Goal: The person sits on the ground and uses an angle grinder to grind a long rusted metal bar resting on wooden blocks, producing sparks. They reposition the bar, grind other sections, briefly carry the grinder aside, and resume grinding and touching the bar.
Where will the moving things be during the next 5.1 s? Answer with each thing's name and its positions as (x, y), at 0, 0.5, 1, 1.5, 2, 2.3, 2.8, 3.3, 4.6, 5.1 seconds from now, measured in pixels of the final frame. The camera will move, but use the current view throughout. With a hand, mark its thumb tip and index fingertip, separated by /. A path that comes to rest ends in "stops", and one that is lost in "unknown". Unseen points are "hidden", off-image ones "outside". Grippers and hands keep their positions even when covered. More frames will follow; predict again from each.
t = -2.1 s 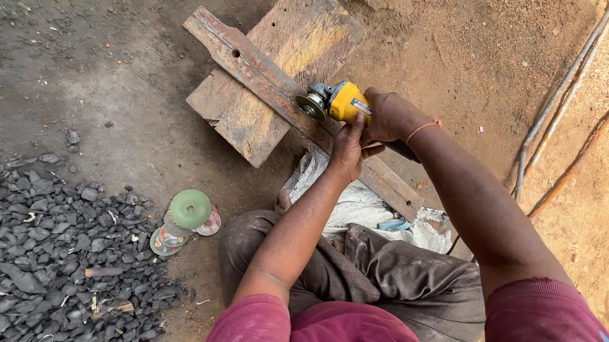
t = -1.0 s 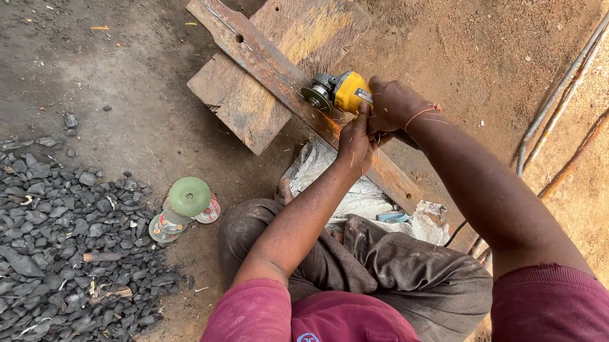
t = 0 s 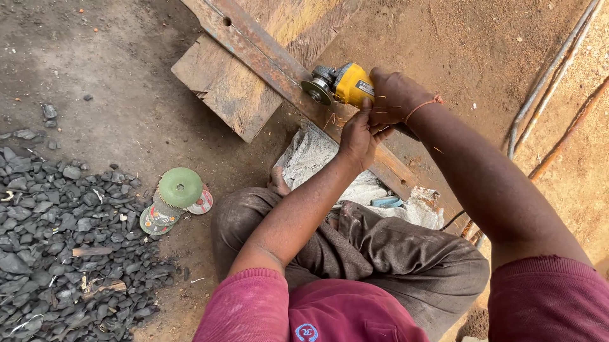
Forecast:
yellow angle grinder: (353, 85) (355, 87) (360, 91) (359, 92) (360, 93) (361, 93) (359, 93) (357, 92) (364, 106) (366, 109)
left hand: (364, 100)/(382, 105) (365, 102)/(385, 107) (369, 104)/(387, 109) (369, 105)/(386, 109) (371, 109)/(386, 114) (370, 108)/(387, 112) (370, 108)/(383, 112) (366, 107)/(381, 111) (376, 121)/(388, 127) (376, 123)/(388, 131)
right hand: (373, 117)/(379, 86) (375, 120)/(380, 88) (376, 117)/(383, 90) (375, 118)/(384, 91) (376, 117)/(386, 93) (377, 118)/(386, 95) (374, 116)/(383, 94) (373, 119)/(381, 93) (380, 133)/(386, 108) (380, 132)/(387, 109)

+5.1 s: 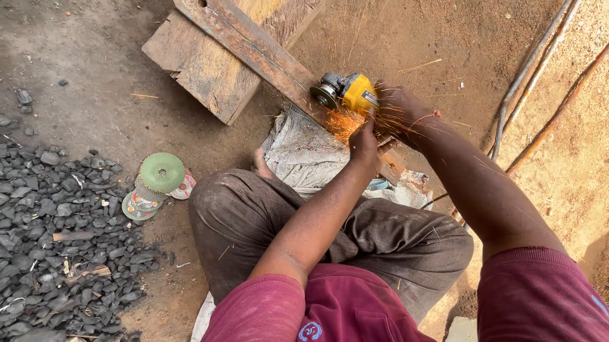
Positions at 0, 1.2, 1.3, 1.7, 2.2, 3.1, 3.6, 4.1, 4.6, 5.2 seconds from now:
yellow angle grinder: (359, 95) (360, 99) (359, 100) (360, 102) (360, 103) (359, 105) (364, 110) (366, 112) (367, 115) (370, 116)
left hand: (370, 109)/(383, 116) (370, 114)/(393, 131) (369, 115)/(392, 132) (369, 117)/(387, 138) (370, 125)/(386, 151) (399, 171)/(368, 128) (403, 177)/(370, 131) (405, 184)/(374, 135) (404, 188)/(375, 139) (407, 189)/(378, 141)
right hand: (374, 118)/(380, 94) (371, 122)/(377, 98) (370, 124)/(376, 99) (370, 124)/(376, 101) (369, 125)/(376, 98) (371, 129)/(377, 103) (373, 133)/(378, 105) (376, 138)/(381, 110) (376, 138)/(381, 111) (379, 144)/(383, 115)

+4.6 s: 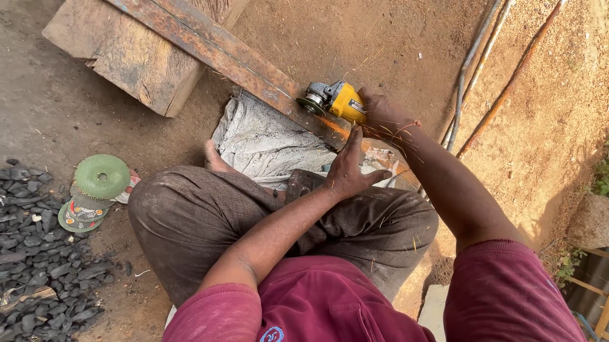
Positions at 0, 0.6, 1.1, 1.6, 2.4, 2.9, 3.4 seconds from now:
yellow angle grinder: (347, 103) (351, 103) (338, 93) (333, 89) (392, 123) (445, 142) (442, 139)
long rusted metal bar: (235, 62) (235, 62) (235, 62) (235, 62) (235, 62) (273, 60) (278, 69)
left hand: (389, 176)/(357, 127) (392, 177)/(360, 129) (387, 165)/(350, 116) (384, 159)/(344, 112) (390, 198)/(376, 157) (314, 135)/(310, 134) (317, 142)/(314, 144)
right hand: (358, 125)/(362, 97) (361, 132)/(364, 101) (352, 118)/(354, 89) (346, 116)/(350, 86) (392, 152)/(404, 120) (426, 153)/(442, 140) (424, 151)/(438, 139)

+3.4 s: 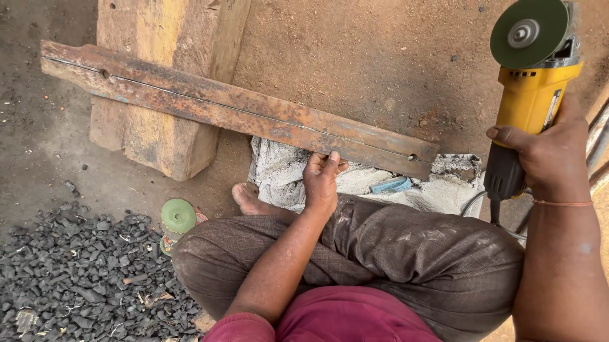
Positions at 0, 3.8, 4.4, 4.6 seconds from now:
yellow angle grinder: (530, 100) (464, 163) (493, 116) (500, 112)
long rusted metal bar: (243, 111) (70, 75) (15, 90) (3, 99)
left hand: (335, 153)/(336, 154) (129, 162)/(133, 152) (153, 152)/(170, 146) (155, 152)/(190, 144)
right hand: (493, 131)/(522, 99) (445, 122)/(461, 124) (461, 147)/(504, 113) (464, 146)/(500, 118)

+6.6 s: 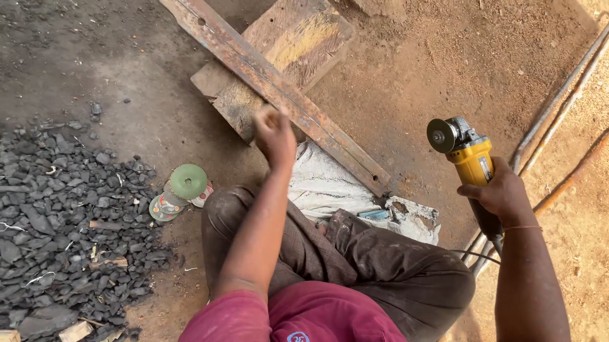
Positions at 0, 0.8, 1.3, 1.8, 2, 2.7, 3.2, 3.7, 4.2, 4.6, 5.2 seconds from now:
yellow angle grinder: (472, 163) (482, 174) (461, 147) (420, 135) (398, 124) (347, 113) (352, 117) (365, 134) (355, 125) (358, 125) (364, 129)
left hand: (283, 106)/(274, 110) (195, 46)/(197, 52) (469, 176)/(464, 171) (424, 153)/(430, 154) (391, 146)/(400, 147) (351, 129)/(367, 129) (360, 133)/(376, 133) (371, 149)/(389, 150) (361, 141)/(378, 143) (368, 141)/(383, 146) (373, 145)/(390, 153)
right hand: (459, 191)/(482, 162) (471, 204)/(495, 181) (449, 176)/(473, 154) (418, 169)/(439, 140) (387, 161)/(401, 127) (359, 143)/(364, 110) (364, 142)/(368, 115) (374, 163)/(383, 131) (364, 150)/(370, 123) (368, 151)/(373, 123) (371, 151)/(376, 125)

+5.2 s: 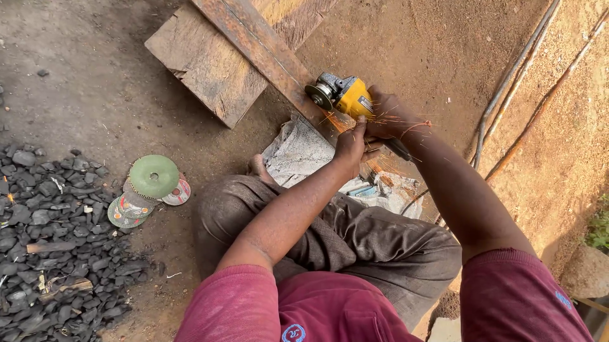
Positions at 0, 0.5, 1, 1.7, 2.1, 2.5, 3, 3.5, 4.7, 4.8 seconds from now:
yellow angle grinder: (354, 99) (357, 104) (361, 107) (364, 113) (365, 117) (364, 119) (367, 122) (368, 126) (373, 135) (372, 136)
left hand: (361, 118)/(374, 129) (365, 123)/(378, 133) (368, 126)/(382, 137) (371, 131)/(385, 141) (371, 133)/(386, 144) (371, 135)/(385, 144) (374, 138)/(389, 147) (375, 143)/(389, 153) (377, 151)/(391, 161) (377, 152)/(390, 161)
right hand: (360, 124)/(368, 96) (364, 129)/(373, 103) (368, 134)/(378, 106) (371, 136)/(380, 114) (374, 139)/(380, 117) (374, 141)/(379, 118) (377, 144)/(382, 121) (377, 149)/(384, 127) (378, 158)/(386, 136) (379, 159)/(386, 137)

